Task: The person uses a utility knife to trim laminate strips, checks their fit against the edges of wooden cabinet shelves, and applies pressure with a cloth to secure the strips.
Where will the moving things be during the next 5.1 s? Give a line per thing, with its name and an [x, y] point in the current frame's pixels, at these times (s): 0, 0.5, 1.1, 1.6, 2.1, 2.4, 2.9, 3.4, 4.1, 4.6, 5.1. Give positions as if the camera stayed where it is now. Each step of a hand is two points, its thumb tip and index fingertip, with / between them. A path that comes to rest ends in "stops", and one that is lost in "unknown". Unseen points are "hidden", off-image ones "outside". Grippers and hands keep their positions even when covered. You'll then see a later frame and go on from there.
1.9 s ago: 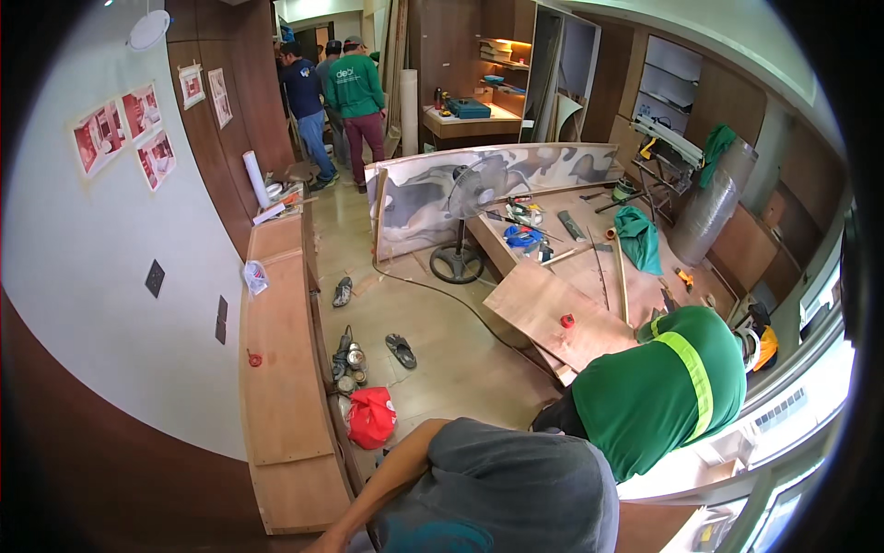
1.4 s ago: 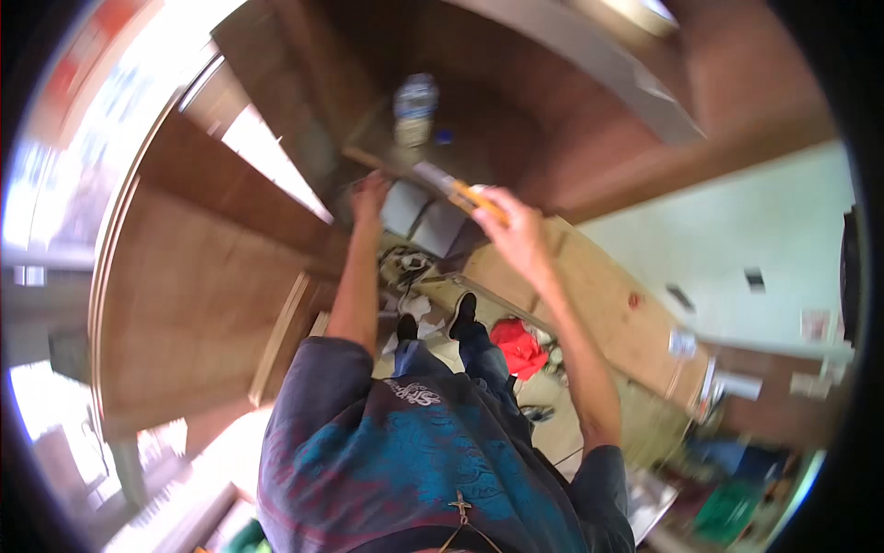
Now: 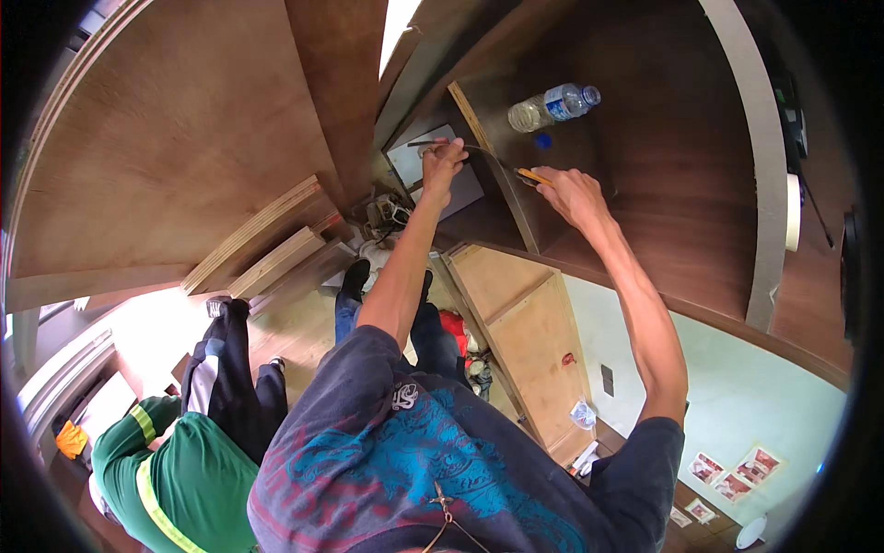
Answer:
yellow utility knife: [532, 177] [509, 143] [523, 141] [533, 145] [528, 167] [532, 181] [526, 181] [549, 168] [542, 181] [542, 209] [542, 209]
thin brown laminate edge strip: [477, 149] [465, 147] [466, 152] [468, 158] [466, 160] [470, 158] [471, 154] [471, 148] [459, 132] [451, 120] hidden
left hand: [462, 142]/[448, 142] [456, 143]/[445, 143] [453, 148]/[446, 150] [455, 155]/[447, 155] [452, 152]/[444, 152] [456, 148]/[449, 148] [454, 146]/[447, 148] [460, 134]/[449, 135] [418, 199]/[412, 186] [416, 297]/[416, 278] [485, 395]/[488, 377]
right hand: [547, 188]/[542, 174] [522, 147]/[514, 137] [533, 148]/[525, 135] [537, 151]/[528, 139] [533, 169]/[524, 157] [537, 183]/[530, 169] [538, 191]/[529, 175] [560, 182]/[559, 169] [487, 183]/[502, 165] [446, 415]/[456, 419] [428, 466]/[431, 466]

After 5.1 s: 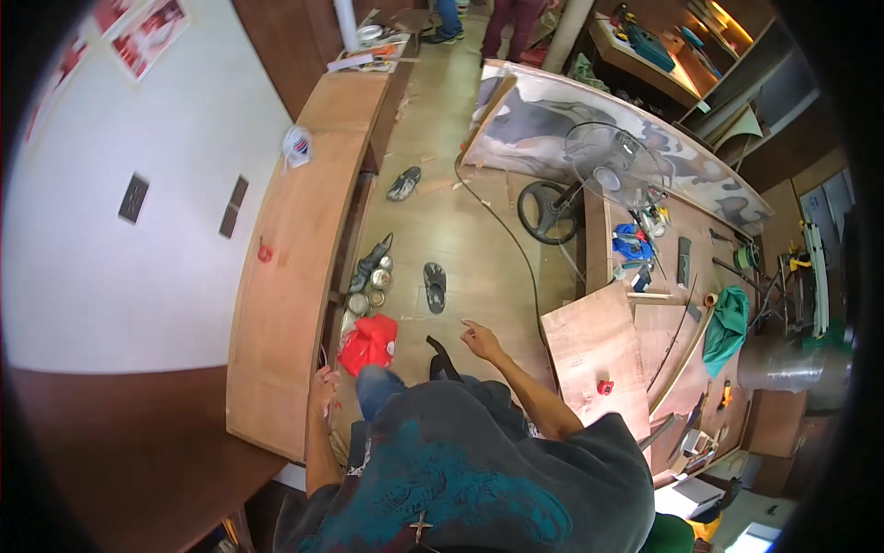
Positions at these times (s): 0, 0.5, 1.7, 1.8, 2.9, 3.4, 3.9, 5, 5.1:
left hand: [338, 374]/[329, 367] [359, 284]/[353, 284] [460, 35]/[466, 35] [467, 36]/[473, 38] [589, 64]/[591, 69] [641, 87]/[643, 90] [687, 113]/[689, 118] [750, 165]/[751, 170] [756, 171]/[756, 175]
right hand: [459, 336]/[461, 320] [444, 225]/[445, 215] [483, 39]/[488, 43] [493, 40]/[498, 44] [627, 90]/[632, 96] [652, 111]/[653, 115] [696, 149]/[698, 153] [801, 196]/[804, 198] [805, 199]/[808, 202]

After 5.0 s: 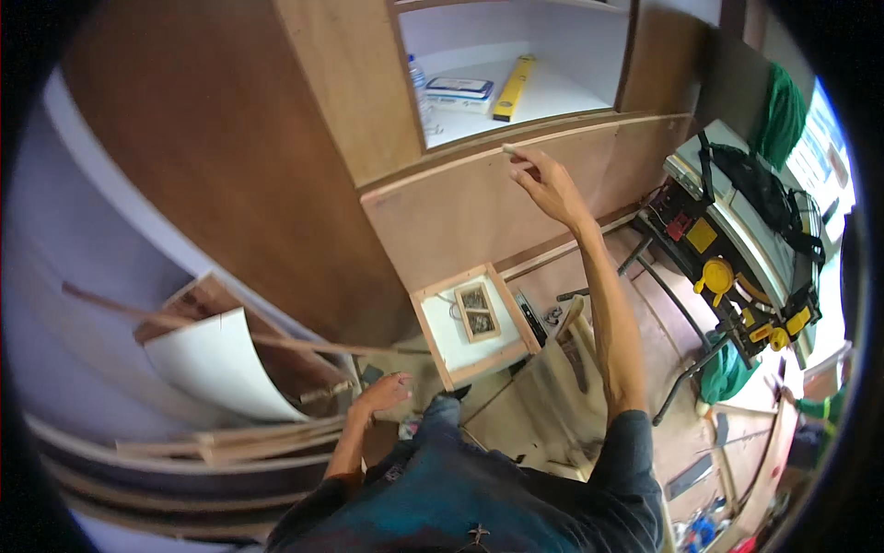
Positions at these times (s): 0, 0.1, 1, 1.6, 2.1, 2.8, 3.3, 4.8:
empty clear plastic bottle with blue label: hidden hidden [419, 39] [593, 244] [549, 487] outside outside outside
blue bottle cap: hidden hidden [439, 14] [615, 257] [563, 515] outside outside hidden
left hand: [410, 395]/[410, 375] [409, 364]/[409, 347] [393, 334]/[394, 325] [496, 272]/[506, 251] [527, 480]/[567, 473] outside outside unknown
right hand: [518, 171]/[513, 148] [504, 138]/[502, 118] [428, 21]/[430, 14] [597, 248]/[615, 248] [573, 498]/[594, 501] outside outside unknown

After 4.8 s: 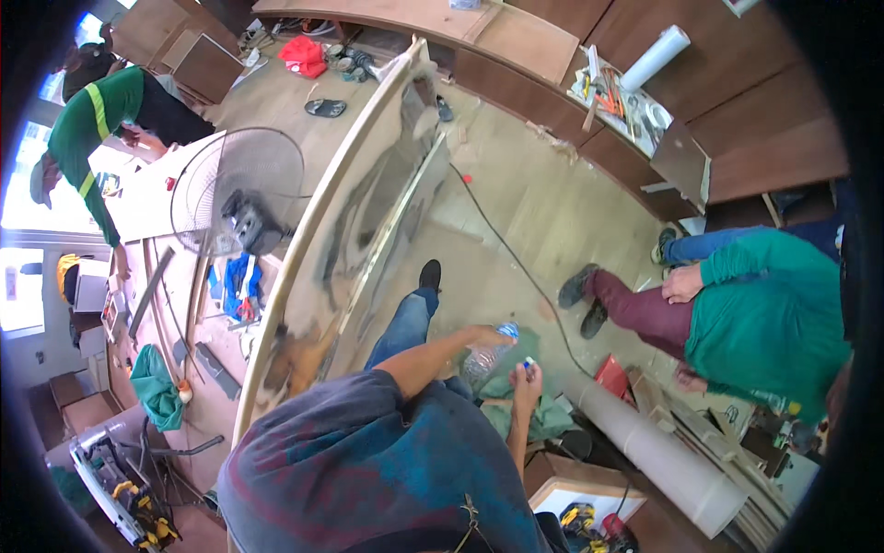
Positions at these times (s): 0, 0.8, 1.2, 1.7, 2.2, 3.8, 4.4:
empty clear plastic bottle with blue label: [489, 351] [490, 164] [478, 76] [435, 25] [385, 7] [264, 10] outside
blue bottle cap: [528, 368] hidden hidden outside outside outside hidden
left hand: [516, 342]/[503, 345] [499, 140]/[497, 158] [469, 59]/[478, 75] [411, 18]/[424, 22] [366, 5]/[380, 5] [254, 10]/[262, 7] [231, 13]/[241, 16]
right hand: [519, 367]/[524, 363] [539, 136]/[540, 136] [534, 42]/[532, 43] outside/[473, 0] outside outside outside

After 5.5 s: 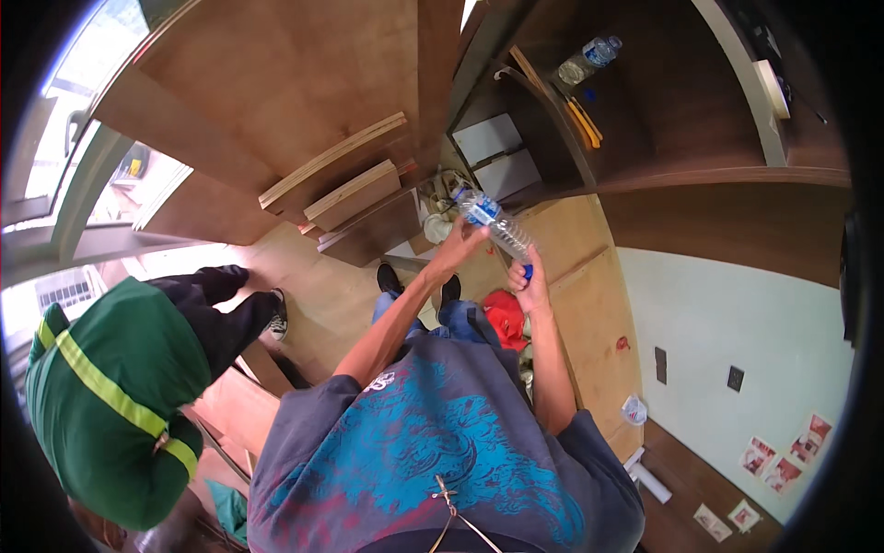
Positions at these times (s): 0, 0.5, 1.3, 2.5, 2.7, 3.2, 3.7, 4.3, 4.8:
yellow utility knife: [583, 122] [583, 122] [579, 110] [526, 219] [525, 222] [526, 227] [529, 229] [555, 202] [554, 214]
empty clear plastic bottle with blue label: [496, 225] [454, 219] [452, 205] [470, 188] [470, 190] [471, 195] [471, 196] [476, 203] [453, 204]
blue bottle cap: [528, 272] [539, 235] [622, 133] stops
left hand: [483, 228]/[475, 219] [443, 186]/[465, 208] [430, 177]/[460, 192] [450, 150]/[485, 175] [448, 151]/[485, 178] [450, 157]/[486, 180] [450, 157]/[485, 179] [453, 160]/[494, 191] [460, 173]/[472, 161]
right hand: [531, 246]/[521, 256] [528, 231]/[532, 226] [579, 124]/[587, 115] [513, 234]/[521, 212] [513, 237]/[519, 216] [516, 241]/[522, 220] [519, 243]/[524, 222] [539, 215]/[549, 197] [559, 217]/[542, 211]

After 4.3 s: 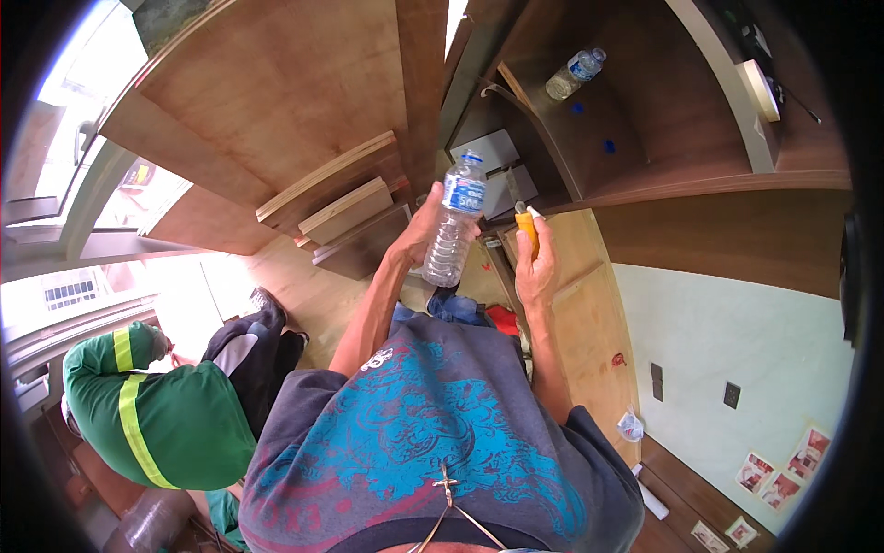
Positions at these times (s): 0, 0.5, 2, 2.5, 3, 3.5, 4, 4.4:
yellow utility knife: [525, 221] [521, 233] [520, 229] [493, 224] [510, 234] [495, 230] [561, 206] [542, 181]
empty clear plastic bottle with blue label: [457, 221] [431, 223] [422, 228] [418, 228] [429, 234] [435, 215] [444, 154] [497, 197]
left hand: [434, 180]/[475, 210] [435, 194]/[451, 181] [439, 213]/[449, 189] [437, 227]/[447, 197] [449, 233]/[459, 206] [460, 218]/[457, 204] [450, 109]/[464, 117] [503, 137]/[520, 146]
right hand: [517, 233]/[529, 215] [535, 236]/[521, 229] [513, 216]/[511, 245] [492, 214]/[503, 231] [499, 224]/[510, 245] [500, 223]/[502, 232] [536, 225]/[534, 222] [510, 183]/[532, 177]

